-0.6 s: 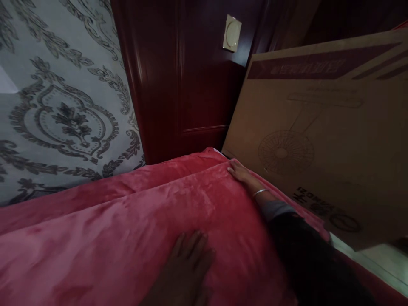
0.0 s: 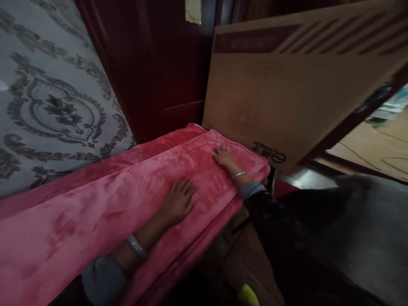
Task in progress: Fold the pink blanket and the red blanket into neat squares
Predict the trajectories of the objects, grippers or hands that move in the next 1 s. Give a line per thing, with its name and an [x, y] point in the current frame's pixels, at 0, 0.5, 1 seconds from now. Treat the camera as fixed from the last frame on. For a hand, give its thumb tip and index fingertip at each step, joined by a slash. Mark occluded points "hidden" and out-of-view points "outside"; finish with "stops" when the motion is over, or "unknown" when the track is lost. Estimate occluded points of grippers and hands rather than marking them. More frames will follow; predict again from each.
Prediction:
pink fleece blanket: [108, 217] [108, 217] [68, 269]
left hand: [195, 200]/[198, 188] [170, 275]/[178, 248] [131, 296]/[144, 280]

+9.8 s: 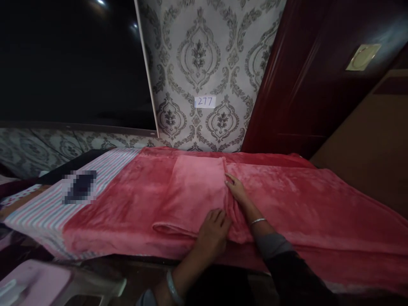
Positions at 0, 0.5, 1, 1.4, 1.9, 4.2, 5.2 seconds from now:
pink fleece blanket: [274, 200] [273, 200] [269, 202] [273, 204] [267, 203] [259, 197] [264, 202]
left hand: [222, 231]/[232, 221] [223, 230]/[232, 219] [198, 229]/[206, 211] [154, 225]/[163, 203] [158, 229]/[158, 206] [152, 210]/[152, 202] [163, 217]/[158, 204]
right hand: [225, 182]/[223, 174] [229, 197]/[230, 185] [237, 214]/[233, 195] [237, 213]/[238, 196] [230, 189]/[227, 183] [214, 176]/[217, 164] [223, 196]/[227, 203]

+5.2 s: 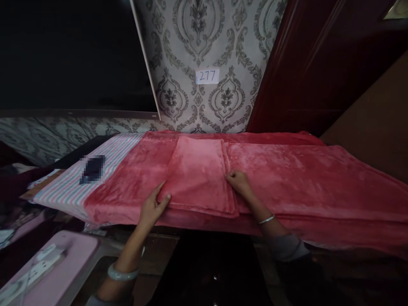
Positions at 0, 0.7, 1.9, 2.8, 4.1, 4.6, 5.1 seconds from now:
left hand: [171, 193]/[165, 183] [171, 194]/[165, 182] [192, 170]/[191, 159] [194, 154]/[193, 147] [195, 156]/[196, 152] [197, 183]/[198, 171] [217, 207]/[218, 193]
right hand: [227, 175]/[230, 181] [229, 179]/[235, 184] [226, 163]/[225, 161] [210, 151]/[217, 145] [201, 166]/[203, 154] [220, 179]/[219, 168] [242, 205]/[235, 195]

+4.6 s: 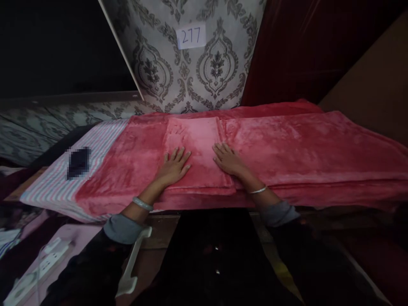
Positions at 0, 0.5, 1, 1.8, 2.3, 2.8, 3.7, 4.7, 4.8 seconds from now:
left hand: [190, 165]/[190, 153] [211, 186]/[212, 173] [214, 186]/[213, 177] [191, 175]/[201, 168] [185, 185]/[190, 179] [181, 178]/[188, 176] [198, 173]/[202, 165] [206, 182]/[221, 174] [209, 180]/[219, 173]
right hand: [214, 158]/[212, 147] [237, 181]/[229, 173] [236, 189]/[229, 181] [226, 173]/[222, 170] [228, 173]/[218, 170] [225, 177]/[220, 174] [225, 178]/[218, 174] [228, 174]/[225, 177] [225, 175]/[225, 177]

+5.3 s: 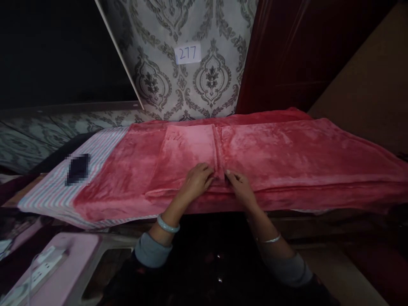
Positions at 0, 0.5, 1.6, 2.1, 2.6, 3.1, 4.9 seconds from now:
left hand: [214, 176]/[213, 176] [215, 176]/[216, 175] [181, 183]/[185, 185] [204, 192]/[209, 175] [200, 192]/[211, 187] [217, 135]/[213, 129] unknown
right hand: [225, 170]/[227, 180] [222, 179]/[219, 165] [224, 181]/[216, 173] [226, 185]/[216, 175] [211, 187]/[204, 175] [214, 188]/[206, 173] [220, 175]/[208, 160]

